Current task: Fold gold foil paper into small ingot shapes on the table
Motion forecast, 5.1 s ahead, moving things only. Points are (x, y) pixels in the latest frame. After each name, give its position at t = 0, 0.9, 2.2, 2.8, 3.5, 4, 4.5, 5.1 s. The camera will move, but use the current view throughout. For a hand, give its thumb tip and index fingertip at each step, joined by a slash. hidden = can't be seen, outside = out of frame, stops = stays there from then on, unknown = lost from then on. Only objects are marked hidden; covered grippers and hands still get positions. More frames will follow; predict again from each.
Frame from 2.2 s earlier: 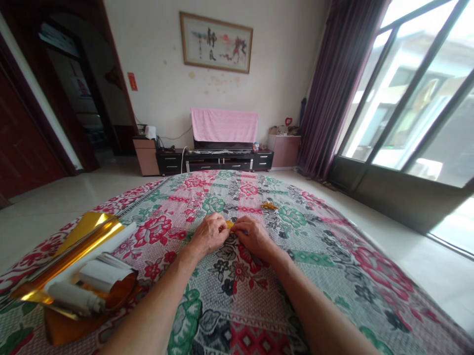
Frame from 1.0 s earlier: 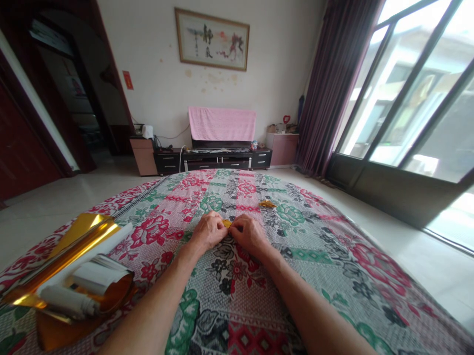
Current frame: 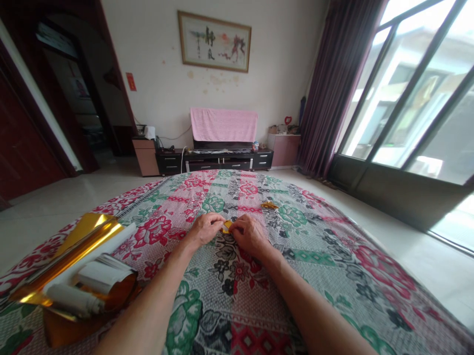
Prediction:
left hand: (221, 223)/(225, 225) (222, 227)/(224, 228) (215, 228)/(225, 229) (221, 228)/(227, 232) (223, 225)/(227, 228) (222, 224)/(231, 219) (223, 223)/(230, 213) (222, 223)/(228, 213)

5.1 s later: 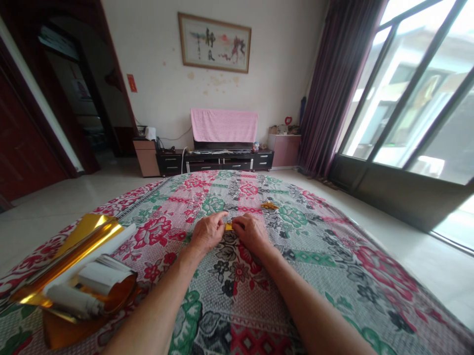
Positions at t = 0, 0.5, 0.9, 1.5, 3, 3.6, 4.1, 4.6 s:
left hand: (222, 224)/(228, 214) (220, 225)/(227, 218) (221, 225)/(227, 227) stops

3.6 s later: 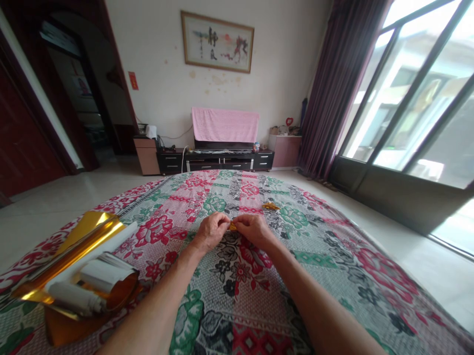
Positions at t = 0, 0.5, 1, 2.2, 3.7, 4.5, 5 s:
right hand: (238, 225)/(231, 227) (238, 224)/(230, 227) (235, 224)/(231, 230) (235, 221)/(228, 223) (237, 232)/(233, 233) (237, 229)/(238, 238) (234, 228)/(238, 238)

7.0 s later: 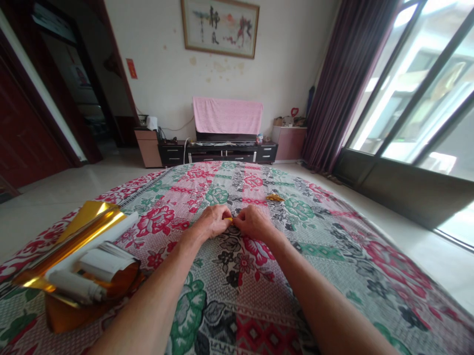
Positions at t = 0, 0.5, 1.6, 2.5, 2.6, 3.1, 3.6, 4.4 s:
small folded gold foil piece: (233, 220) (230, 219) (231, 220) (228, 221) (229, 222) (225, 222) stops
left hand: (231, 221)/(231, 220) (231, 221)/(230, 220) (232, 222)/(230, 220) (228, 223)/(230, 219) (228, 223)/(230, 219) (214, 220)/(218, 216) (223, 225)/(221, 222) (221, 226)/(221, 223)
right hand: (238, 221)/(241, 228) (237, 219)/(243, 226) (237, 219)/(242, 224) (235, 220)/(233, 223) (234, 219)/(233, 224) (234, 221)/(233, 225) (234, 221)/(233, 225) (228, 221)/(232, 223)

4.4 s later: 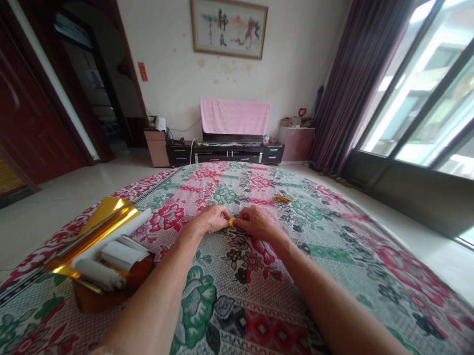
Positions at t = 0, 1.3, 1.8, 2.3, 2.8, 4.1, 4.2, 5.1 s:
small folded gold foil piece: (232, 222) (237, 221) (235, 220) (237, 218) (234, 215) (237, 208) stops
left hand: (229, 225)/(229, 222) (226, 221)/(230, 220) (226, 221)/(231, 218) (229, 220)/(234, 217) (228, 214)/(230, 213) (239, 213)/(239, 211) (240, 214)/(239, 212) (236, 215)/(239, 215)
right hand: (236, 220)/(240, 223) (248, 217)/(241, 219) (243, 220)/(240, 218) (244, 219)/(241, 218) (240, 215)/(240, 212) (240, 212)/(238, 214) (241, 210)/(238, 215) (240, 211)/(237, 207)

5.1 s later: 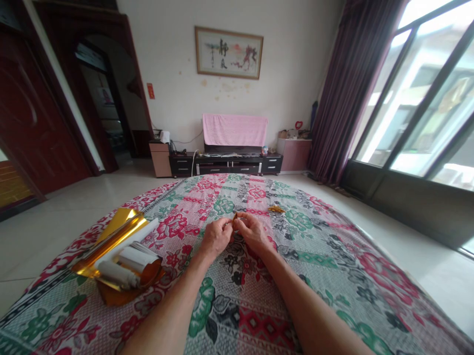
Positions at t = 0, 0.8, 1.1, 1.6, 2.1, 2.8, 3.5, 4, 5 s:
left hand: (233, 224)/(236, 225) (227, 224)/(232, 221) (226, 223)/(229, 218) stops
right hand: (236, 220)/(235, 217) (237, 223)/(232, 222) (237, 224)/(230, 222) (237, 223)/(231, 219) (237, 222)/(230, 226) (239, 221)/(229, 222) (238, 221)/(230, 224) (237, 220)/(233, 231) (236, 219)/(229, 222)

